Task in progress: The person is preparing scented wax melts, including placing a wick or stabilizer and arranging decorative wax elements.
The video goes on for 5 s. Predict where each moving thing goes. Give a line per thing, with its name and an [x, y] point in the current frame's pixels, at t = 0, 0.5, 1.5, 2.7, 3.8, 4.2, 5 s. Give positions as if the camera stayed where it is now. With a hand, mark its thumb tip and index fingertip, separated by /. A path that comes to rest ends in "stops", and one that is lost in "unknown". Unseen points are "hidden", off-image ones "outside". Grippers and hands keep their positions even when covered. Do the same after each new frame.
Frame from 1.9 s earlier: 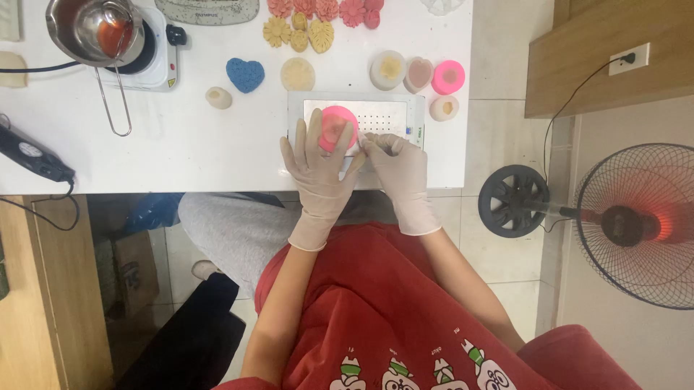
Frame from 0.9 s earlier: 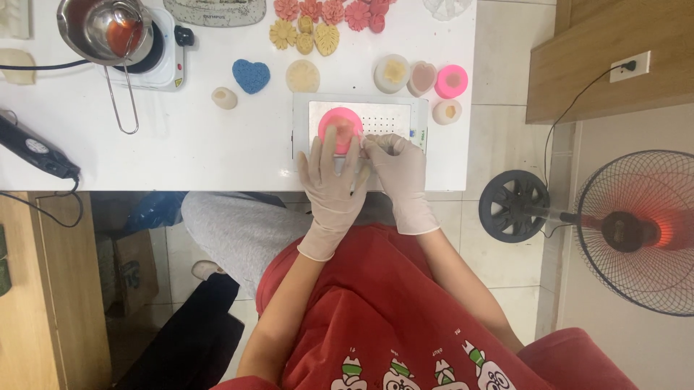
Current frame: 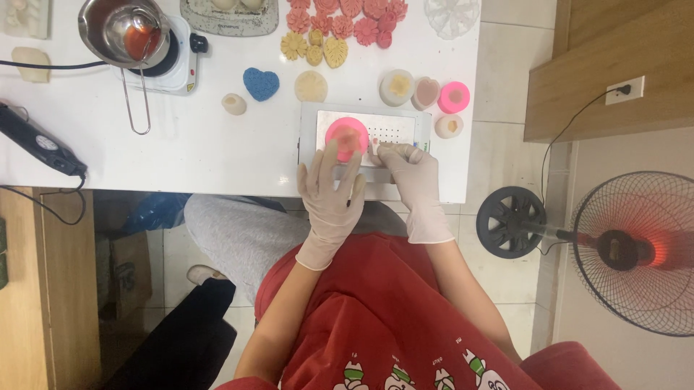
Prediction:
large round pink silicone mold: [347, 139] [330, 157] [330, 157] [330, 157] [349, 144] [347, 142] [345, 149]
small thin white scraper: [375, 148] [327, 135] [84, 37] [387, 143] [387, 151] [384, 143] [379, 138]
left hand: [357, 176]/[356, 154] [231, 179]/[185, 179] [205, 158]/[171, 155] [222, 164]/[181, 162] [353, 167]/[320, 118] [352, 165]/[318, 121] [362, 175]/[322, 116]
right hand: [385, 151]/[379, 150] [335, 137]/[333, 138] [87, 38]/[93, 28] [389, 147]/[385, 140] [394, 150]/[383, 148] [390, 142]/[379, 140] [381, 144]/[380, 134]

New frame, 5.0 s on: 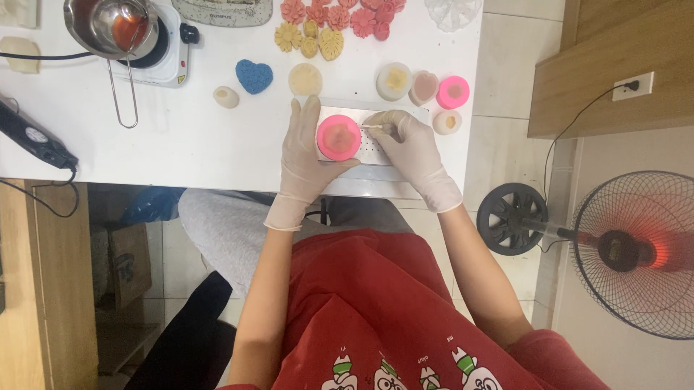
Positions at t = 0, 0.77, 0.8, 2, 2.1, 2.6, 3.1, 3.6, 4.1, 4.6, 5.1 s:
small thin white scraper: [371, 127] [357, 129] [357, 129] [360, 131] [363, 125] [356, 129] [360, 135] [358, 135] [362, 136] [363, 145] [359, 142]
left hand: [354, 165]/[314, 104] [358, 162]/[322, 103] [358, 162]/[322, 103] [357, 160]/[322, 101] [357, 160]/[322, 101] [357, 159]/[322, 101] [355, 158]/[322, 99] [356, 159]/[322, 100] [353, 161]/[313, 103] [368, 170]/[343, 125] [369, 172]/[347, 127]
right hand: [373, 133]/[372, 123] [365, 134]/[360, 125] [365, 135]/[360, 125] [368, 137]/[365, 129] [366, 129]/[366, 120] [366, 136]/[358, 123] [369, 142]/[359, 128] [368, 140]/[364, 132] [375, 139]/[370, 132] [373, 143]/[368, 143] [369, 142]/[364, 141]

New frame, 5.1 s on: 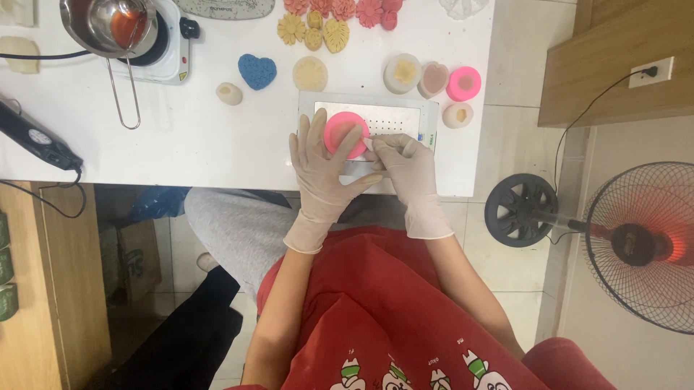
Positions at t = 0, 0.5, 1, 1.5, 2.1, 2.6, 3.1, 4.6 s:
large round pink silicone mold: [346, 134] [341, 150] [341, 150] [341, 150] [341, 150] [341, 150] [341, 150] [355, 141]
small thin white scraper: [369, 143] [372, 139] [349, 128] [263, 102] [39, 2] [90, 29] outside [393, 147]
left hand: [380, 175]/[357, 129] [354, 166]/[317, 120] [264, 148]/[242, 132] [228, 143]/[192, 135] [224, 142]/[190, 131] [224, 142]/[189, 129] [226, 139]/[194, 128] [368, 186]/[330, 136]
right hand: [380, 143]/[374, 142] [382, 137]/[377, 138] [362, 127]/[356, 127] [273, 100]/[273, 96] outside [89, 23]/[94, 17] outside [401, 140]/[395, 148]

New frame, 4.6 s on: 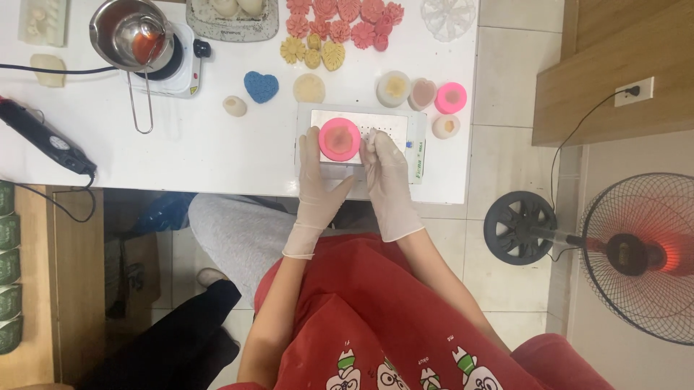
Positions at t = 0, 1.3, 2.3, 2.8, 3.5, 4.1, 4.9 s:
large round pink silicone mold: [339, 140] [345, 154] [344, 150] stops
left hand: [351, 180]/[314, 131] [364, 176]/[324, 120] stops
right hand: [378, 135]/[373, 142] [368, 145]/[367, 140] [368, 150]/[363, 138] [369, 149]/[363, 139] [371, 155]/[365, 143] [366, 146]/[362, 136] [375, 146]/[370, 137]

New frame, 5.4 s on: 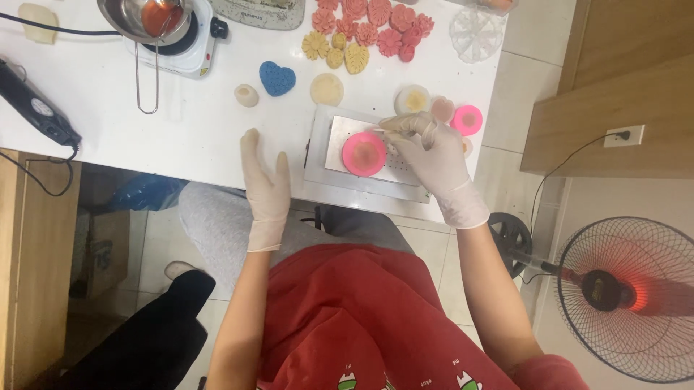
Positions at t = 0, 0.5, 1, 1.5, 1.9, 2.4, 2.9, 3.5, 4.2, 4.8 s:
small thin white scraper: [377, 130] [301, 88] [191, 23] outside outside outside outside outside outside outside
left hand: [282, 157]/[251, 133] [223, 128]/[181, 123] [224, 124]/[183, 119] stops
right hand: [389, 140]/[388, 130] [314, 93]/[307, 78] [199, 22]/[197, 16] outside outside outside outside outside outside outside

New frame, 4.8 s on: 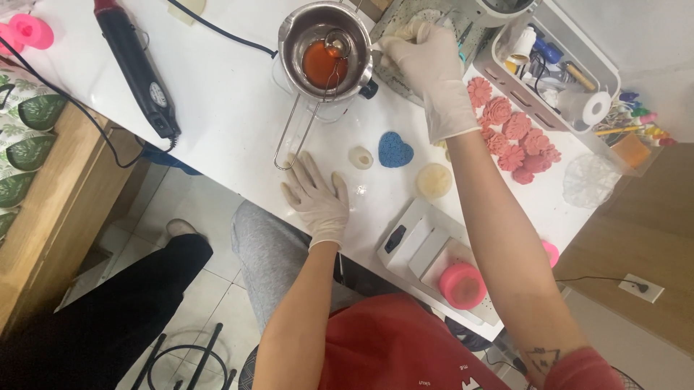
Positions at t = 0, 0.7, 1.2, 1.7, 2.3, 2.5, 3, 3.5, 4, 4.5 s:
large round pink silicone mold: [463, 286] [463, 286] [463, 286] [463, 286] [463, 286] [459, 297] [455, 290] [464, 299] stops
small thin white scraper: [376, 47] [395, 53] [503, 151] [501, 238] [498, 326] [487, 333] [480, 328] [499, 312] [498, 287] [486, 291]
left hand: [335, 175]/[303, 154] [337, 173]/[305, 151] [336, 177]/[303, 156] [354, 231]/[341, 202] [432, 312]/[451, 272] [441, 330]/[469, 282] [442, 310]/[456, 264] [448, 339]/[456, 288] [437, 336]/[440, 299] [454, 310]/[462, 266]
right hand: [384, 44]/[387, 45] [406, 45]/[405, 43] [506, 158]/[516, 136] [526, 308]/[518, 296] [502, 333]/[495, 315] [490, 340]/[485, 328] [478, 332]/[476, 327] [500, 319]/[494, 311] [496, 293]/[496, 285] [489, 299]/[491, 288]

